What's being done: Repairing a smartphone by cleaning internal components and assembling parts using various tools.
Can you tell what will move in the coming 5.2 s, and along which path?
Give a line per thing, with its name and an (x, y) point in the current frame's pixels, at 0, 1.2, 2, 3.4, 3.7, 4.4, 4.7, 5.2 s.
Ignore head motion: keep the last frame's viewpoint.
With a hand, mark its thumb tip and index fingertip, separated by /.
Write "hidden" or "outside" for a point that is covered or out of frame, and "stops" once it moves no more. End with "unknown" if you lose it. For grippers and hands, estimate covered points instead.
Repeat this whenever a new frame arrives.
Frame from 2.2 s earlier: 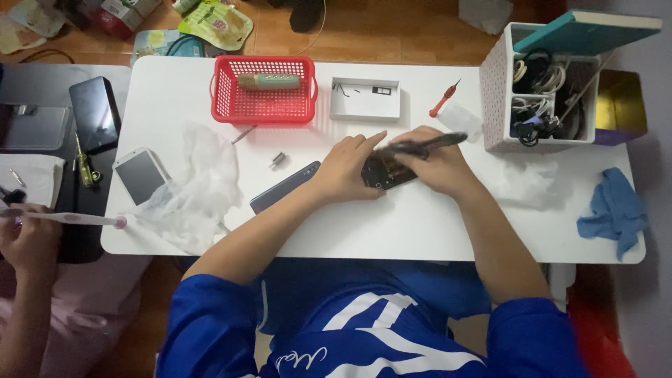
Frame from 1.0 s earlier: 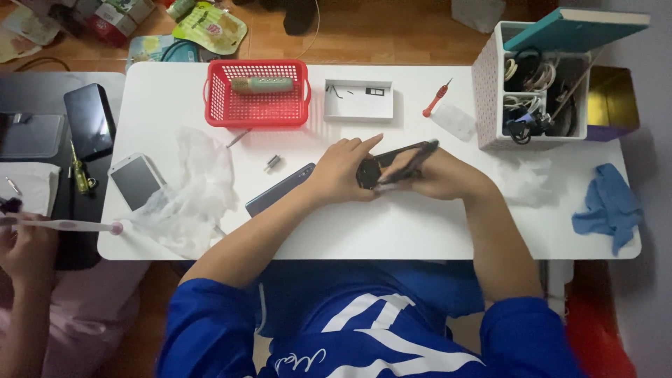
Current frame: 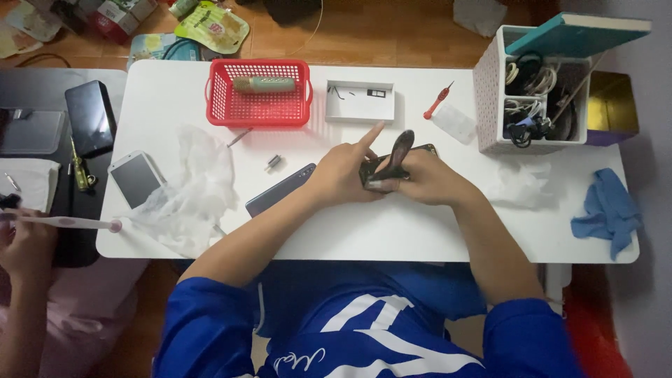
black-handled cleaning brush: (395, 163) (397, 158) (392, 157) (414, 161) (410, 157) (409, 165) (400, 152) (413, 144)
left hand: (378, 197)/(381, 121) (378, 199)/(383, 126) (381, 198)/(380, 125) (374, 195)/(380, 139) (371, 193)/(375, 147) (378, 192)/(373, 156) stops
right hand: (378, 181)/(373, 179) (380, 174)/(379, 171) (389, 159)/(378, 156) (404, 179)/(389, 174) (403, 165)/(390, 164) (392, 185)/(374, 179) (397, 156)/(386, 155) (406, 149)/(397, 146)

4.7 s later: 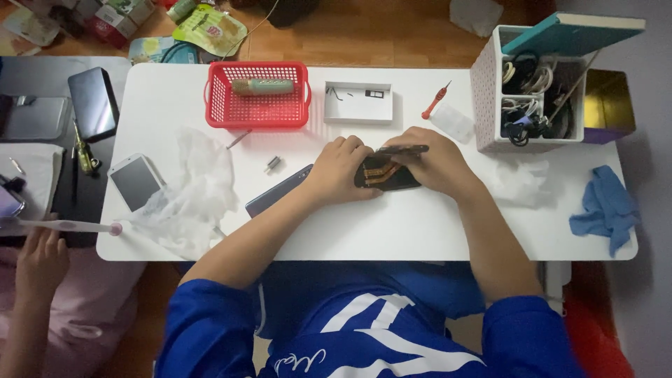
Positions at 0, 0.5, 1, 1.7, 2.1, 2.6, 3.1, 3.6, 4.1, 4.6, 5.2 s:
black-handled cleaning brush: (397, 152) (410, 144) (421, 137) (426, 135) (425, 135) (421, 138) (407, 154) (393, 159) (392, 161) (413, 170) (417, 181)
left hand: (375, 192)/(370, 155) (376, 193)/(371, 156) (375, 193)/(372, 155) (374, 194)/(371, 157) (374, 194)/(371, 157) (374, 194)/(372, 156) (375, 194)/(371, 158) (376, 195)/(372, 158) (376, 194)/(371, 157) (377, 197)/(372, 158) (378, 204)/(385, 156)
right hand: (394, 156)/(384, 155) (403, 149)/(395, 146) (407, 147)/(401, 140) (410, 148)/(408, 145) (407, 151)/(406, 145) (400, 150)/(398, 143) (392, 176)/(386, 167) (375, 175)/(370, 168) (378, 174)/(372, 166) (387, 160)/(385, 169) (387, 168)/(386, 180)

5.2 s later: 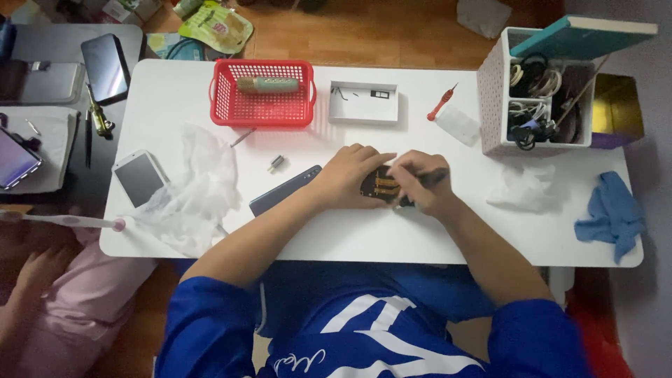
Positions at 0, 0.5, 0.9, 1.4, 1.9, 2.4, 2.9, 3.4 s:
black-handled cleaning brush: (422, 183) (428, 181) (428, 176) (423, 174) (417, 175) (435, 152) (434, 163) (433, 168)
right hand: (392, 169)/(391, 182) (407, 164)/(401, 178) (409, 153)/(404, 172) (404, 154)/(397, 167) (392, 158)/(388, 172) (413, 136)/(411, 137) (411, 144)/(423, 118) (409, 148)/(423, 141)

